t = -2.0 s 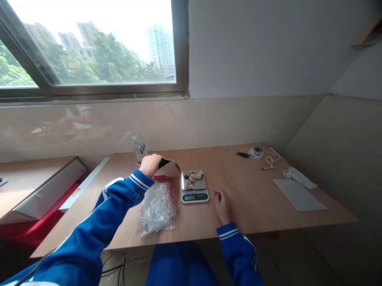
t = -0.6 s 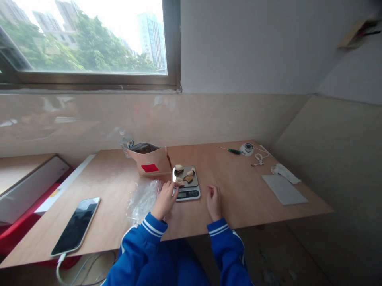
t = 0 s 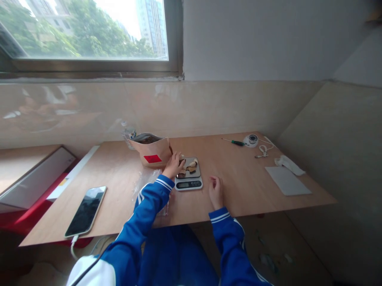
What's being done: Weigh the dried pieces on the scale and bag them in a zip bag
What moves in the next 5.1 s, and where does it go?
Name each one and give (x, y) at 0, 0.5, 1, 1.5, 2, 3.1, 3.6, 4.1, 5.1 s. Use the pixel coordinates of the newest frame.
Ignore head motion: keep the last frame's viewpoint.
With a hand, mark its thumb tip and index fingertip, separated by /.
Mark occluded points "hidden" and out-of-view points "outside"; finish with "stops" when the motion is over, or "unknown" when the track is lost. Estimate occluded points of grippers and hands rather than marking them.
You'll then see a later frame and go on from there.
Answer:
brown paper pouch with red label: (153, 151) (153, 151) (153, 151) (153, 151) (153, 151) hidden hidden (159, 159) (151, 148)
left hand: (183, 162)/(182, 155) (171, 169)/(168, 160) (163, 190)/(158, 188) (160, 189)/(159, 189) (159, 190)/(159, 189) unknown
right hand: (212, 182)/(210, 179) (212, 181)/(209, 179) (211, 181)/(210, 179) (194, 163)/(189, 160) (188, 160)/(186, 154) (212, 171)/(212, 165) (213, 169)/(212, 166) (213, 169)/(213, 166) (193, 164)/(190, 161)

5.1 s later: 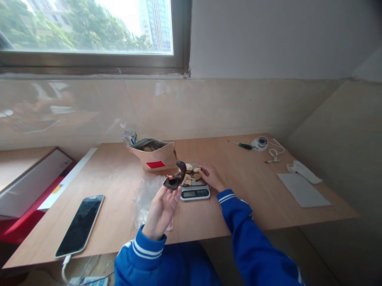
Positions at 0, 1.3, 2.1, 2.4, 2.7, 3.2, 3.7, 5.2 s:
pale dried peel piece with dark notch: (197, 170) (224, 172) stops
curved dark dried peel piece: (181, 168) (198, 170) (198, 170) (198, 170) (198, 170) (198, 170) (207, 169) (209, 171)
dark dried peel piece: (171, 184) (174, 201) (186, 207) (188, 213) (217, 193) (190, 169) stops
left hand: (168, 184)/(173, 177) (171, 195)/(172, 190) (186, 206)/(186, 202) (189, 213)/(187, 208) (173, 207)/(174, 207) (160, 205)/(164, 207) stops
right hand: (200, 170)/(196, 167) (207, 167)/(204, 165) (199, 209)/(196, 198) (192, 213)/(191, 206) (218, 196)/(219, 190) (219, 192)/(213, 185) (212, 176)/(208, 170) (224, 187)/(221, 189)

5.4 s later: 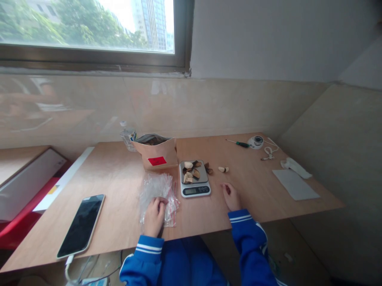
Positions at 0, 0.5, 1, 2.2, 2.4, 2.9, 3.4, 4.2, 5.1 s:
round pale dried peel piece: (188, 165) (188, 165) (188, 165) (190, 161) (217, 156) (222, 166) (228, 175) (228, 175) (226, 172)
tan dried peel piece: (196, 174) (197, 174) (224, 182) stops
flat brown dried peel piece: hidden hidden hidden hidden (186, 169) (186, 169) (186, 169) (192, 165) (238, 169)
right hand: (223, 184)/(220, 185) (204, 179)/(201, 174) (225, 183)/(222, 180) (190, 161)/(189, 158) (216, 157)/(215, 154) (215, 164)/(213, 160) (204, 167)/(198, 163) (193, 163)/(191, 164) (227, 176)/(222, 172)

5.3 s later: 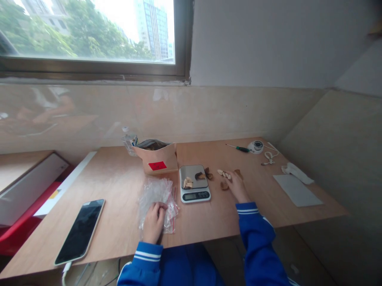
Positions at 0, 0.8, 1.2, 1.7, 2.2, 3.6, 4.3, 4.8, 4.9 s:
round pale dried peel piece: (227, 176) (191, 174) stops
tan dried peel piece: (224, 186) hidden hidden (225, 187) (199, 184) (218, 186) stops
flat brown dried peel piece: (238, 173) (238, 173) (238, 173) (238, 173) (238, 173) (238, 173) (238, 173) (237, 182) (233, 184)
left hand: (162, 207)/(166, 210) (162, 207)/(166, 210) (162, 207)/(166, 209) (162, 207)/(166, 209) (162, 207)/(166, 209) (158, 203)/(158, 207) stops
right hand: (224, 175)/(222, 171) (222, 184)/(218, 181) (222, 186)/(219, 184) (224, 187)/(221, 179) (206, 183)/(203, 174) (228, 195)/(223, 194) (229, 187)/(224, 183) (235, 181)/(232, 179) (231, 182)/(229, 179)

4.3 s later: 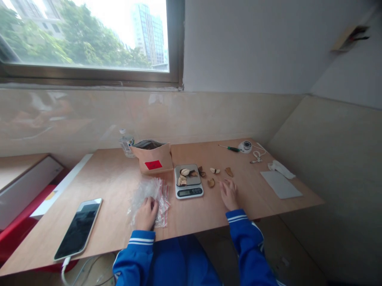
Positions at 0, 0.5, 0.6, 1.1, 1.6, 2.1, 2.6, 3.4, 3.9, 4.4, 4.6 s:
clear zip bag: hidden hidden hidden hidden hidden hidden (149, 202) (149, 208) (149, 207) (153, 210) (153, 211)
flat brown dried peel piece: (229, 172) (228, 179) (223, 181) (199, 178) (204, 181) (210, 181) (217, 181) stops
left hand: (156, 201)/(155, 205) (156, 201)/(155, 205) (156, 200)/(155, 205) (156, 200)/(155, 205) (156, 200)/(155, 205) (156, 200)/(155, 205) (156, 201)/(155, 205) (163, 211)/(165, 210) (165, 216)/(165, 210) (167, 215)/(168, 215) (160, 214)/(159, 216)
right hand: (220, 184)/(216, 180) (226, 179)/(223, 177) (223, 179)/(221, 177) (205, 177)/(202, 174) (207, 185)/(204, 179) (206, 179)/(202, 174) (216, 189)/(212, 186) (164, 210)/(161, 204) (166, 211)/(165, 209) (169, 211)/(171, 212) (172, 210)/(175, 211)

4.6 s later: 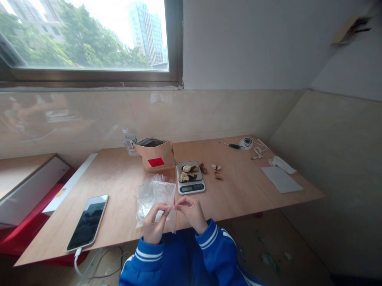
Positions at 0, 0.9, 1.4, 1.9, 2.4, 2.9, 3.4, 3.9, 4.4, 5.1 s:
clear zip bag: (158, 206) (155, 212) (148, 218) (155, 218) (157, 218) (158, 220) (162, 220) (160, 221) (157, 222) (162, 216)
pale dried peel piece with dark notch: (216, 167) (216, 167) (216, 167) (216, 167) (216, 167) (216, 167) (218, 167) (219, 165) (196, 170) (196, 170)
dark dried peel piece: (194, 169) (194, 169) (194, 169) (194, 170) (196, 172) (203, 175) (208, 176) stops
left hand: (164, 208)/(163, 210) (140, 205)/(141, 205) (132, 210)/(131, 213) (141, 211)/(141, 212) (143, 210)/(143, 213) (144, 210)/(144, 212) (152, 210)/(152, 212) (150, 211)/(150, 213) (145, 213)/(146, 215) (152, 207)/(153, 209)
right hand: (175, 204)/(178, 205) (215, 173)/(210, 172) (206, 175)/(204, 173) (197, 174)/(194, 166) (196, 174)/(193, 170) (204, 174)/(202, 175) (220, 168)/(217, 163) (215, 164)/(220, 161) (206, 165)/(208, 161) (220, 179)/(219, 177)

